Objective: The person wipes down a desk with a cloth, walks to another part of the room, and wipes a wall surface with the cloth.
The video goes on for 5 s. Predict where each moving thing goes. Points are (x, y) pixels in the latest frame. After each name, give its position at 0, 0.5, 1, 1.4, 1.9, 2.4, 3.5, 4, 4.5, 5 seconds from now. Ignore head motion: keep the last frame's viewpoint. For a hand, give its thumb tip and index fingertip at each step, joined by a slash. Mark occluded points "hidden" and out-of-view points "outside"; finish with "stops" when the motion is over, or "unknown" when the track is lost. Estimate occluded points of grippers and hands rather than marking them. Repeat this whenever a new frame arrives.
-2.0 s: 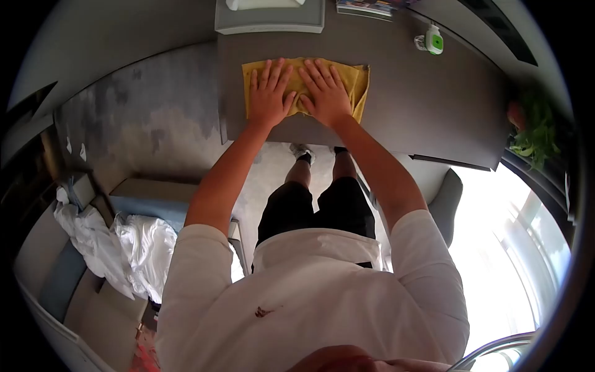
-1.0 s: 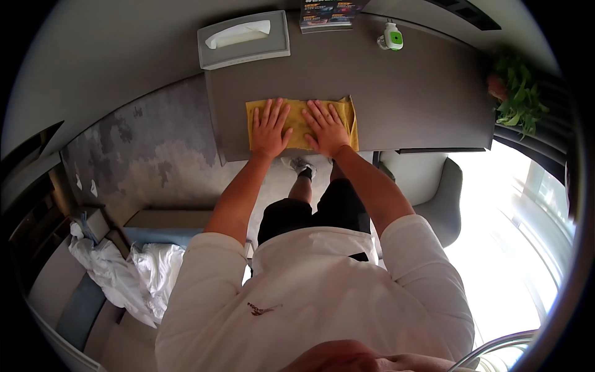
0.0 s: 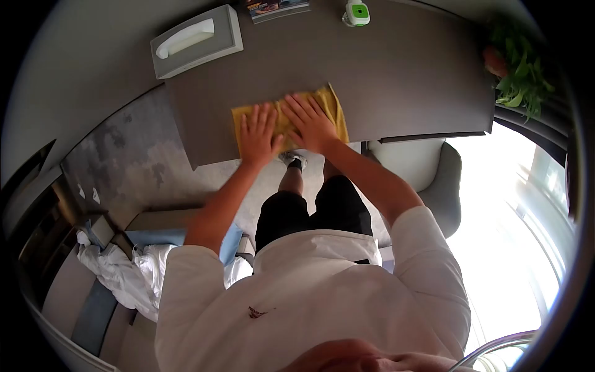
yellow cleaning cloth: (289, 121) (309, 64) (325, 86) (376, 115) (411, 43) (451, 36) (475, 97) (426, 92) (315, 106) (395, 94)
left hand: (279, 134)/(273, 109) (296, 66)/(288, 45) (313, 91)/(307, 67) (369, 120)/(368, 97) (408, 40)/(406, 22) (387, 112)/(396, 104) (349, 121)/(354, 115) (325, 153)/(327, 146) (272, 188)/(274, 180) (238, 220)/(239, 214)
right hand: (291, 132)/(284, 105) (307, 67)/(306, 40) (322, 93)/(319, 66) (378, 124)/(381, 97) (410, 43)/(417, 24) (448, 32)/(461, 30) (477, 105)/(482, 100) (407, 89)/(422, 73) (288, 116)/(291, 89) (393, 100)/(411, 88)

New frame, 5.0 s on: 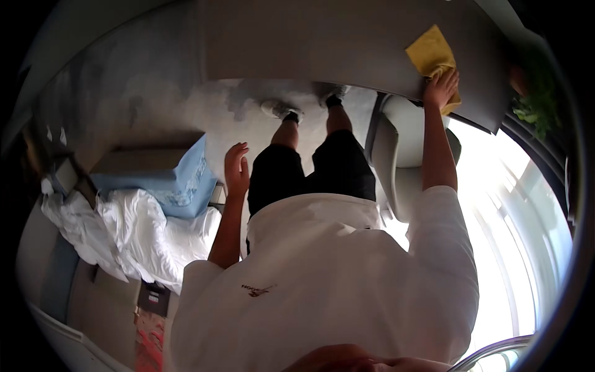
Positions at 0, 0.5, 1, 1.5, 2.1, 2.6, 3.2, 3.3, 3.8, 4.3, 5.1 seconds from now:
yellow cleaning cloth: (436, 67) (289, 43) (232, 22) (219, 27) (228, 38) outside outside (222, 3) (217, 6) (227, 62) (235, 19)
left hand: (244, 157)/(247, 150) (238, 170)/(240, 163) (238, 180)/(238, 173) (237, 191)/(238, 185) (238, 193)/(237, 187) (234, 169)/(235, 162) (243, 161)/(241, 153) (245, 163)/(245, 155) (240, 177)/(240, 170) (229, 181)/(225, 175) (240, 33)/(215, 15)
right hand: (434, 71)/(452, 68) (266, 51)/(279, 23) (207, 31)/(202, 5) (196, 32)/(201, 24) (229, 60)/(231, 52) outside outside (216, 27)/(223, 15) (214, 18)/(222, 10) (223, 72)/(226, 61) (253, 40)/(246, 14)

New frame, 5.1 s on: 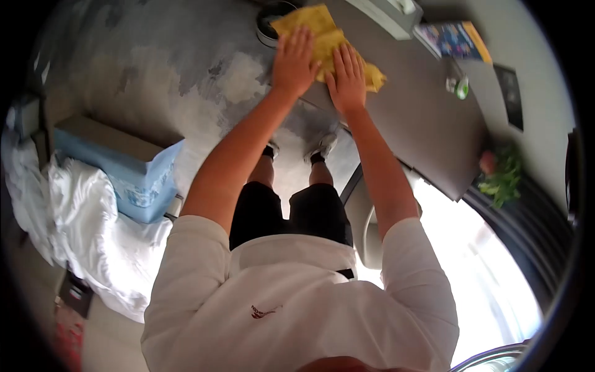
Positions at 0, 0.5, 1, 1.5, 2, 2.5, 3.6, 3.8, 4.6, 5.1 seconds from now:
yellow cleaning cloth: (325, 46) (369, 108) (385, 119) (423, 131) (418, 127) (401, 126) (423, 129) (437, 147) (467, 144) (460, 180)
left hand: (319, 60)/(311, 32) (353, 123)/(350, 97) (356, 108)/(362, 89) (387, 99)/(381, 88) (396, 88)/(392, 82) (378, 89)/(381, 76) (408, 127)/(420, 111) (428, 147)/(439, 133) (461, 142)/(469, 134) (456, 182)/(462, 179)
right hand: (329, 72)/(337, 49) (390, 131)/(398, 113) (417, 126)/(423, 114) (440, 165)/(440, 164) (444, 142)/(437, 144) (432, 136)/(435, 130) (424, 136)/(437, 128) (436, 154)/(448, 148) (466, 149)/(474, 149) (458, 185)/(465, 182)

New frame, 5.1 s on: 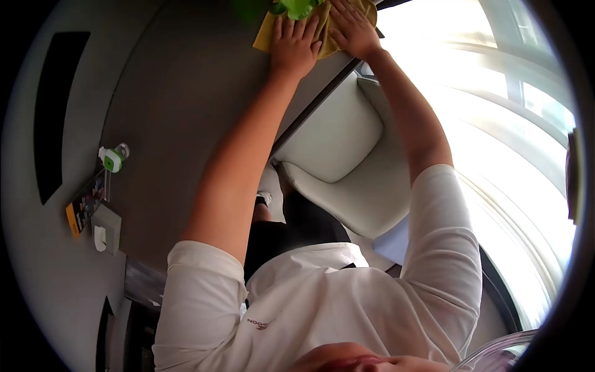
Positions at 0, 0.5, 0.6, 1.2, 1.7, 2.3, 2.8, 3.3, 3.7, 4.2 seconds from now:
yellow cleaning cloth: (321, 26) (252, 117) (230, 144) (170, 234) (139, 241) (173, 241) (205, 188) (194, 217) (183, 253) (189, 330)
left hand: (319, 42)/(316, 20) (262, 138)/(245, 119) (238, 164)/(219, 148) (177, 241)/(161, 239) (147, 246)/(133, 246) (180, 249)/(162, 248) (219, 202)/(188, 196) (200, 237)/(184, 233) (195, 275)/(196, 275) (194, 335)/(189, 333)
right hand: (332, 31)/(333, 5) (263, 111)/(257, 83) (242, 140)/(231, 113) (179, 232)/(162, 222) (143, 238)/(128, 232) (187, 238)/(169, 229) (230, 181)/(205, 166) (220, 209)/(193, 203) (180, 253)/(172, 250) (184, 330)/(184, 329)

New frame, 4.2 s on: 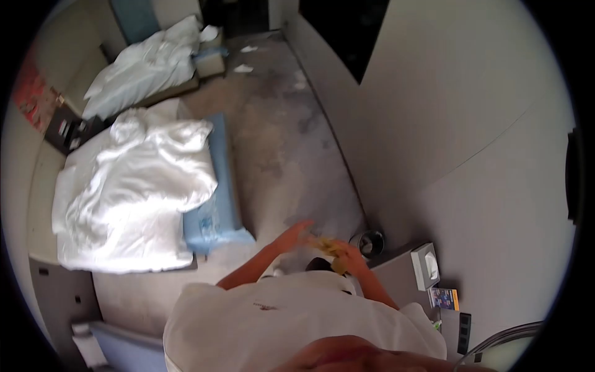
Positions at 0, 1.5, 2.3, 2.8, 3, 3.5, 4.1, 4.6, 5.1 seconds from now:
yellow cleaning cloth: (330, 250) (290, 31) (261, 8) outside outside outside outside stops
left hand: (310, 235)/(312, 224) (289, 18)/(290, 17) (253, 5)/(254, 4) outside outside outside outside outside outside
right hand: (339, 251)/(334, 243) (297, 39)/(291, 42) (271, 10)/(271, 10) outside outside outside outside outside outside

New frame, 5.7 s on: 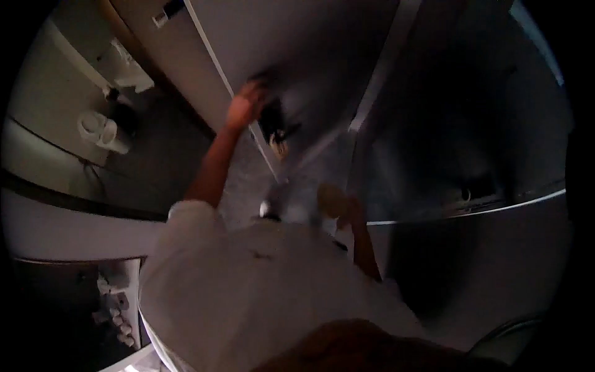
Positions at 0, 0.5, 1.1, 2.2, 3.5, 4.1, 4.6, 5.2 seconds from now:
yellow cleaning cloth: (333, 202) (347, 210) (332, 230) (305, 246) (308, 266) (321, 272) (311, 348) outside
dark room door with handle: (297, 70) (286, 70) (316, 63) (303, 73) (270, 122) stops
left hand: (260, 101)/(264, 90) (289, 123)/(291, 112) (270, 115)/(275, 110) (263, 107)/(260, 96) (301, 258)/(305, 254) (309, 265)/(312, 261) (290, 330)/(298, 330) outside
right hand: (345, 206)/(347, 201) (351, 202)/(350, 201) (335, 239)/(334, 238) (310, 251)/(313, 249) (322, 276)/(324, 275) (340, 292)/(342, 293) (315, 365)/(327, 366) outside

